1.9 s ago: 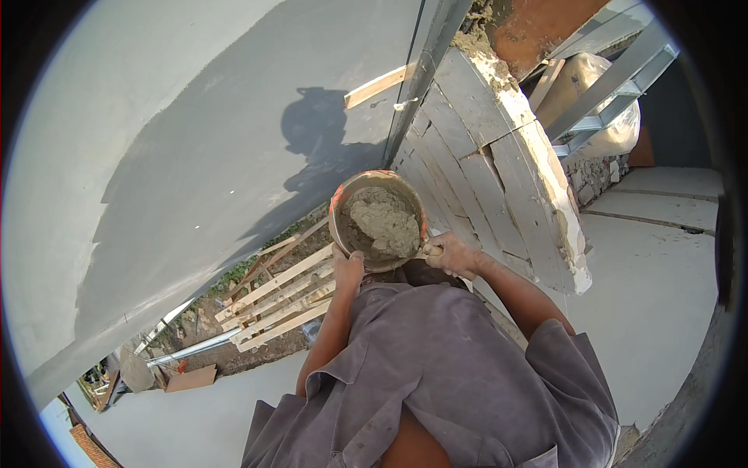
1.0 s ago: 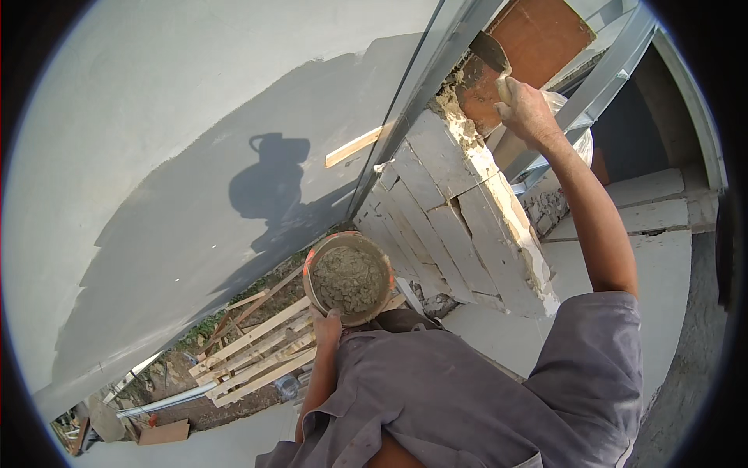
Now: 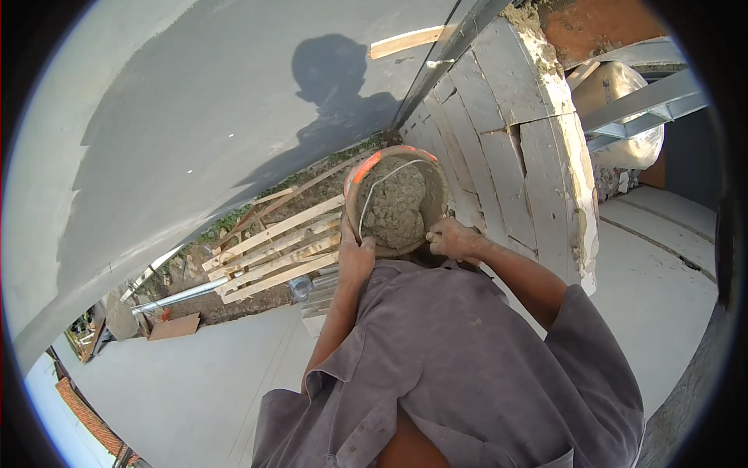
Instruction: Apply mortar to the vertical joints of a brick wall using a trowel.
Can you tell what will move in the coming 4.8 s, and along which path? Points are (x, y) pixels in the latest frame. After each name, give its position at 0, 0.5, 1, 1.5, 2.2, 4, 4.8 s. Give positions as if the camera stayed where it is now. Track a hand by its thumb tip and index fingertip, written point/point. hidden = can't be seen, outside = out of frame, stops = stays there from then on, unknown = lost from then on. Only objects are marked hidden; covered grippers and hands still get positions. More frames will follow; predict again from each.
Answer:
orange mortar bucket: (396, 200) (390, 188) (404, 173) (387, 189) (336, 183) (431, 152) (340, 175)
trowel with wooden handle: (417, 228) (413, 218) (486, 215) (595, 17) (513, 26) (519, 182) (552, 98)
left hand: (365, 237)/(345, 210) (362, 223)/(347, 196) (377, 202)/(373, 182) (360, 213)/(354, 197) (313, 208)/(307, 198) (389, 164)/(381, 143) (315, 199)/(300, 177)
right hand: (427, 247)/(434, 247) (432, 236)/(437, 234) (502, 251)/(498, 246) (605, 58)/(611, 53) (488, 24)/(481, 34) (536, 228)/(536, 233) (542, 105)/(537, 113)

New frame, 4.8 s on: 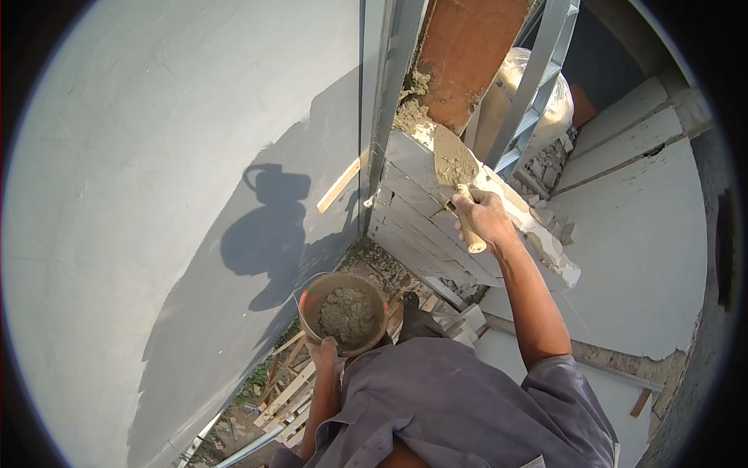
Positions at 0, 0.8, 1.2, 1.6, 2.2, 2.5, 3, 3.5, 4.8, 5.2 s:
orange mortar bucket: (342, 312) (352, 308) (364, 302) (373, 298) (370, 292) (374, 297) (413, 263) (351, 314) (348, 316) (341, 317)
trowel with wooden handle: (458, 178) (443, 160) (422, 144) (424, 262) (377, 291) (394, 316) (502, 249) (472, 122) (422, 152) (423, 148)
left hand: (333, 339)/(313, 326) (335, 332)/(317, 318) (344, 327)/(325, 314) (352, 319)/(335, 300) (344, 321)/(322, 294) (348, 326)/(330, 303) (385, 294)/(370, 276) (342, 343)/(321, 331) (333, 340)/(314, 330) (326, 341)/(305, 331)
right hand: (454, 191)/(454, 197) (433, 179)/(437, 182) (411, 166)/(410, 172) (448, 285)/(446, 279) (397, 319)/(391, 318) (414, 328)/(418, 330) (531, 270)/(535, 275) (491, 150)/(501, 155) (402, 159)/(399, 162) (411, 180)/(416, 180)

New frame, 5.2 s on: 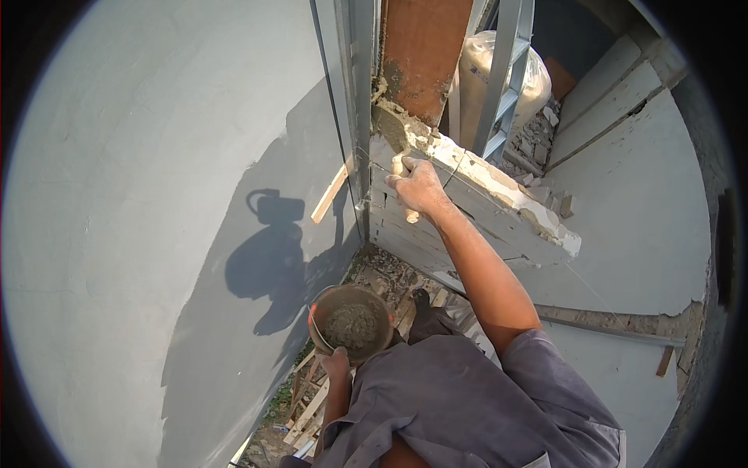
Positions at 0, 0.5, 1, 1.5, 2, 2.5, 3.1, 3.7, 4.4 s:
orange mortar bucket: (351, 324) (353, 326) (370, 301) (386, 263) (387, 278) (380, 302) (363, 322) (401, 242) (408, 241)
trowel with wooden handle: (397, 145) (415, 152) (383, 296) (404, 273) (430, 283) (434, 74) (426, 243) (411, 223) (463, 242)
left hand: (339, 350)/(317, 343) (344, 358)/(331, 351) (353, 328)/(333, 310) (368, 286)/(343, 259) (366, 306)/(349, 294) (370, 331)/(353, 325) (344, 339)/(333, 337) (368, 245)/(367, 236) (379, 258)/(367, 249)
right hand: (391, 178)/(397, 177) (402, 177)/(399, 182) (406, 309)/(404, 308) (425, 282)/(427, 281) (456, 300)/(458, 302) (459, 98)/(467, 100) (459, 266)/(458, 260) (436, 240)/(434, 237) (491, 262)/(489, 263)

